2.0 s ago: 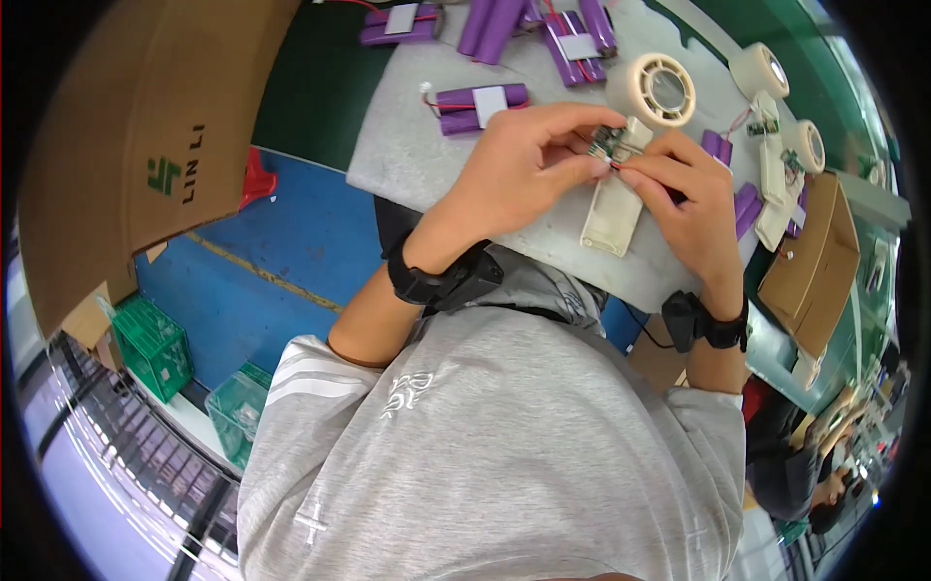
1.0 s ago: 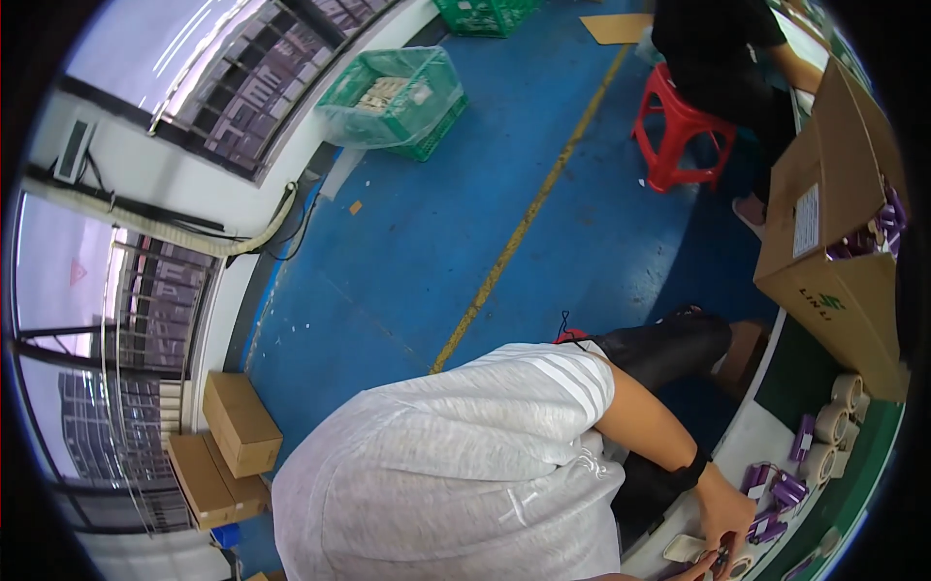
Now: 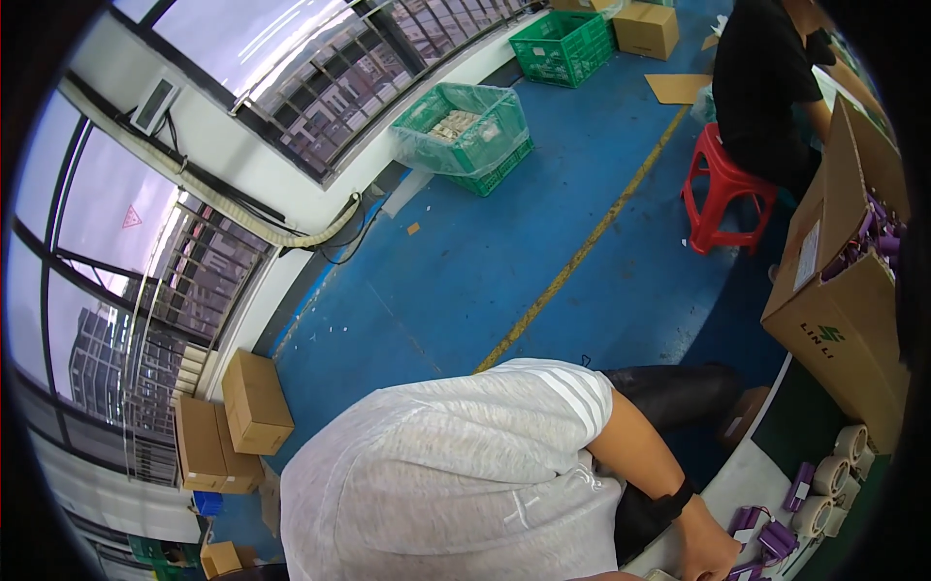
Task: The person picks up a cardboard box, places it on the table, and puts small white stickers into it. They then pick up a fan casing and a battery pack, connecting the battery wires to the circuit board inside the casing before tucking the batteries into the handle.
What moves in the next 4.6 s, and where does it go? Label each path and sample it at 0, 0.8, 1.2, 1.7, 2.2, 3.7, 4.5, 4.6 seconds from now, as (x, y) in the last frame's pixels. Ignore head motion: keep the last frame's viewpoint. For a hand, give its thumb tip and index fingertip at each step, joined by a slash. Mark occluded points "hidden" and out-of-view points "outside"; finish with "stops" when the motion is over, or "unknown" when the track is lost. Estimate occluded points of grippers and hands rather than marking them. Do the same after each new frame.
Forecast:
left hand: outside outside/(706, 580) outside outside outside outside outside outside

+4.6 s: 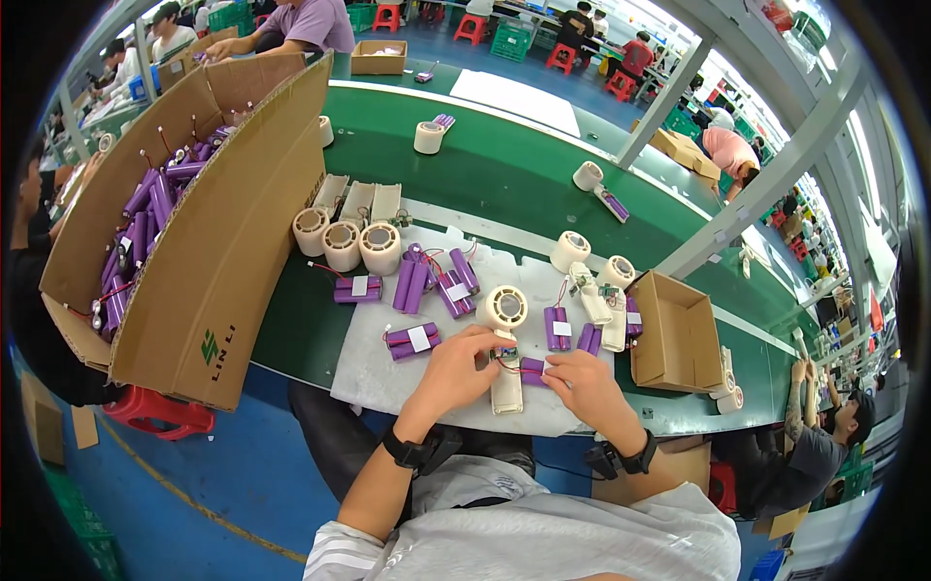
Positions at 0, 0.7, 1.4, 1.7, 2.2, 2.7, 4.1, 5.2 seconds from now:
cream fan casing with circuit board: (506, 352) (492, 357) (502, 350) (507, 347) (526, 347) (515, 347) (498, 340) (553, 242)
purple battery pack: (537, 372) (537, 374) (543, 371) (543, 371) (538, 381) (543, 389) (504, 373) (547, 230)
small white sticker: (548, 370) (551, 369) (582, 359) (657, 316) hidden hidden hidden hidden
right hand: (547, 379)/(551, 374) (553, 377)/(553, 371) (591, 362)/(591, 355) (659, 325)/(667, 306) (526, 389)/(517, 348) (553, 429)/(523, 365) (513, 421)/(522, 390) (539, 293)/(551, 252)

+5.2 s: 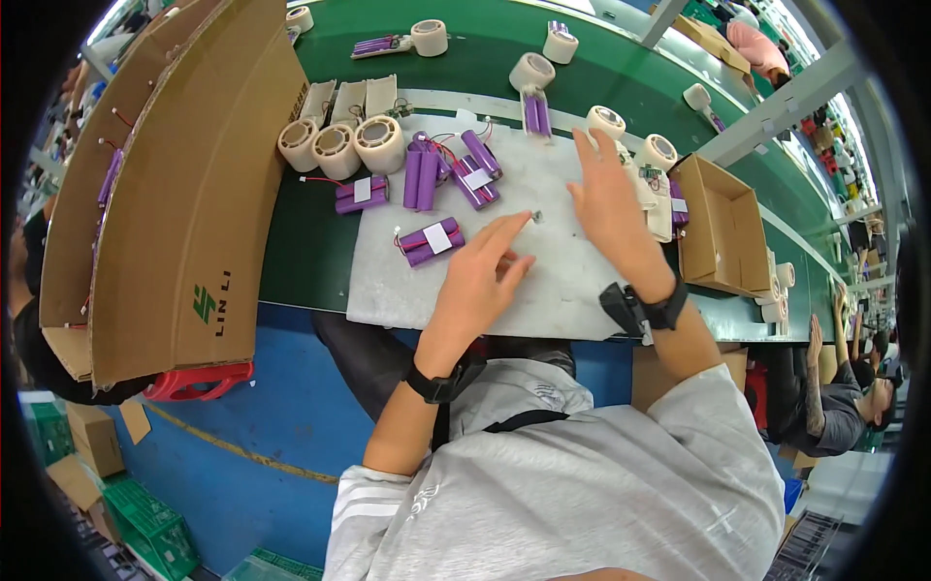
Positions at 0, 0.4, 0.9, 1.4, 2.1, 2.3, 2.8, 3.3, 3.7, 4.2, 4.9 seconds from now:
cream fan casing with circuit board: (656, 186) (656, 186) (662, 168) (532, 228) (533, 239) (538, 241) (537, 243) (538, 242) (538, 251) stops
purple battery pack: (431, 241) (439, 242) (453, 246) (510, 225) (604, 237) (593, 238) (561, 263) (577, 258) (571, 287) (578, 259) (574, 263)
small white sticker: (438, 238) (443, 243) (450, 250) (502, 226) hidden hidden hidden hidden hidden hidden hidden
cream fan casing with circuit board: (614, 142) (613, 154) (638, 129) (625, 148) stops
left hand: (529, 266)/(529, 221) (448, 253)/(448, 219) (465, 263)/(453, 222) (515, 254)/(492, 207) (525, 275)/(513, 243) (524, 277)/(512, 246) (512, 270)/(517, 246) (520, 257)/(525, 240) (528, 260)/(526, 253) (526, 252)/(523, 258) (522, 271)/(522, 231)
right hand: (572, 179)/(581, 133) (615, 185)/(617, 153) (652, 170)/(651, 143) (546, 276)/(544, 232) (592, 253)/(586, 214) (566, 262)/(565, 230) (538, 268)/(541, 255) (551, 265)/(550, 251) (547, 300)/(550, 276) (547, 255)/(541, 245) (543, 263)/(537, 254)

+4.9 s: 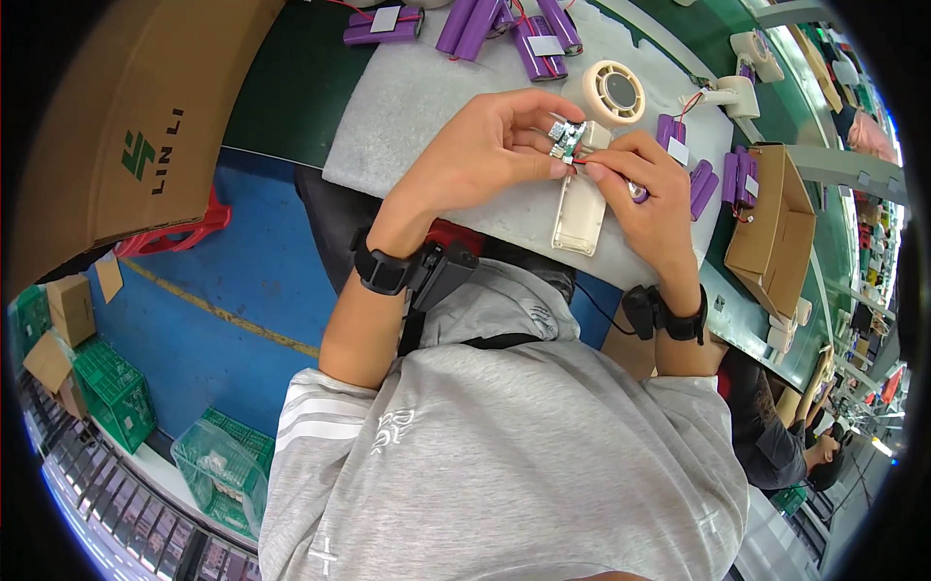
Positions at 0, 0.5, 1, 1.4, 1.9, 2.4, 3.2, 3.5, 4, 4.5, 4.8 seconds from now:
purple battery pack: (637, 190) (633, 195) (625, 189) (629, 182) (631, 180) (641, 193) (640, 186) (639, 187) (643, 182) (632, 206) (627, 208)
left hand: (568, 172)/(582, 125) (564, 166)/(575, 129) (561, 160)/(582, 129) (562, 154)/(580, 136) (563, 158)/(586, 138) (577, 174)/(587, 134) (580, 171)/(588, 134) (579, 172)/(585, 133) (580, 156)/(607, 131) (569, 173)/(604, 160) (562, 173)/(598, 152)
right hand: (594, 172)/(590, 159) (591, 173)/(592, 161) (589, 163)/(597, 126) (590, 162)/(602, 125) (592, 163)/(606, 130) (605, 175)/(609, 149) (604, 163)/(614, 144) (604, 163)/(616, 143) (604, 160)/(617, 146) (613, 228)/(617, 189) (649, 230)/(651, 212)

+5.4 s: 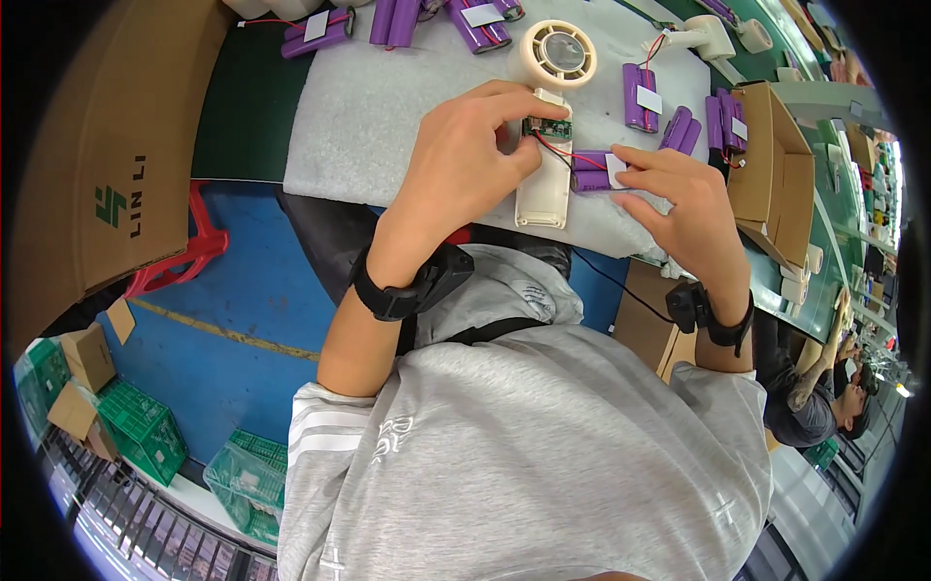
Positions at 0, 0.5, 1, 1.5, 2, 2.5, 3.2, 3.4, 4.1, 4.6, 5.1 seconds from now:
purple battery pack: (602, 171) (604, 170) (610, 171) (605, 174) (612, 201) (606, 210) (565, 208) (556, 208) (541, 189) (546, 183) (543, 176)
small white sticker: (617, 170) (616, 168) (731, 136) hidden hidden hidden hidden hidden hidden hidden hidden
left hand: (525, 146)/(558, 113) (533, 144)/(560, 116) (536, 141)/(564, 119) (528, 139)/(561, 109) (543, 146)/(560, 115) (541, 146)/(569, 115) (546, 136)/(571, 113) (545, 132)/(568, 114) (536, 128)/(563, 110) (537, 129)/(563, 112) (544, 140)/(567, 112)
right hand: (627, 186)/(631, 176) (623, 185)/(628, 176) (746, 156)/(750, 142) (597, 194)/(588, 149) (618, 189)/(599, 150) (647, 276)/(592, 148) (583, 257)/(569, 158) (576, 247)/(564, 162) (558, 233)/(552, 154) (567, 228)/(566, 185) (565, 229)/(583, 200)

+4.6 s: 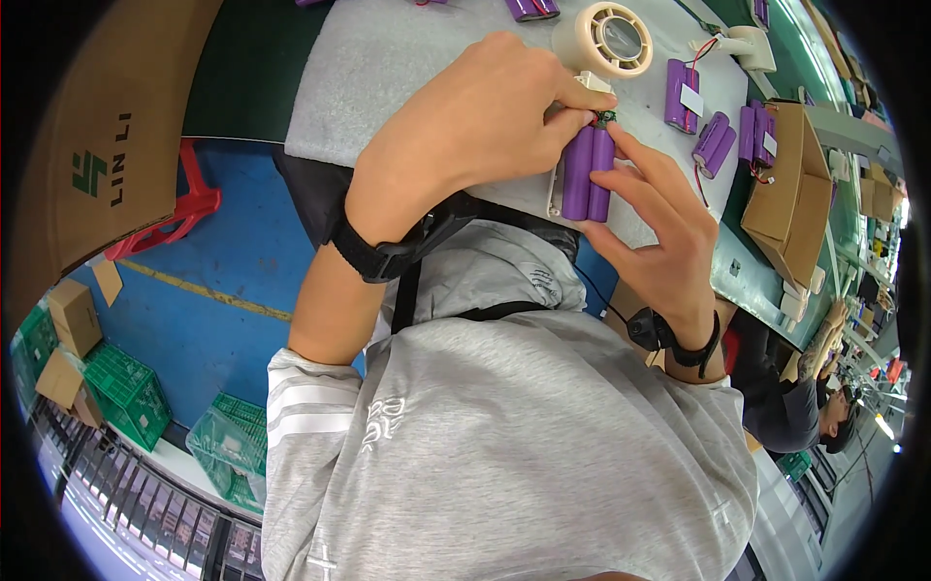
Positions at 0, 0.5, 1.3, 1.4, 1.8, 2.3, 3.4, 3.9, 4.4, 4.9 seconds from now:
cream fan casing with circuit board: (591, 112) (590, 105) (595, 97) (593, 98) (608, 104) (610, 96) hidden hidden hidden hidden
cream fan casing with circuit board: (738, 46) (738, 46) (738, 46) (738, 46) (738, 46) (738, 46) (626, 99) (594, 115) (606, 113) (609, 111)
purple battery pack: (682, 96) (682, 96) (682, 96) (682, 96) (682, 96) (682, 96) (682, 96) (678, 96) (716, 137) (639, 156)
left hand: (575, 112)/(605, 99) (583, 125)/(610, 99) (577, 169)/(609, 103) (572, 166)/(604, 102) (568, 160)/(598, 96) (576, 155)/(610, 81) (574, 95)/(560, 58) (561, 134)/(557, 113) (585, 133)/(575, 109) (568, 130)/(580, 110)
right hand: (591, 220)/(599, 176) (590, 221)/(614, 194) (589, 205)/(605, 137) (591, 198)/(607, 131) (577, 181)/(587, 124) (563, 212)/(585, 132) (633, 197)/(600, 159) (698, 61)/(704, 52) (679, 119)/(675, 104) (591, 135)/(595, 121)

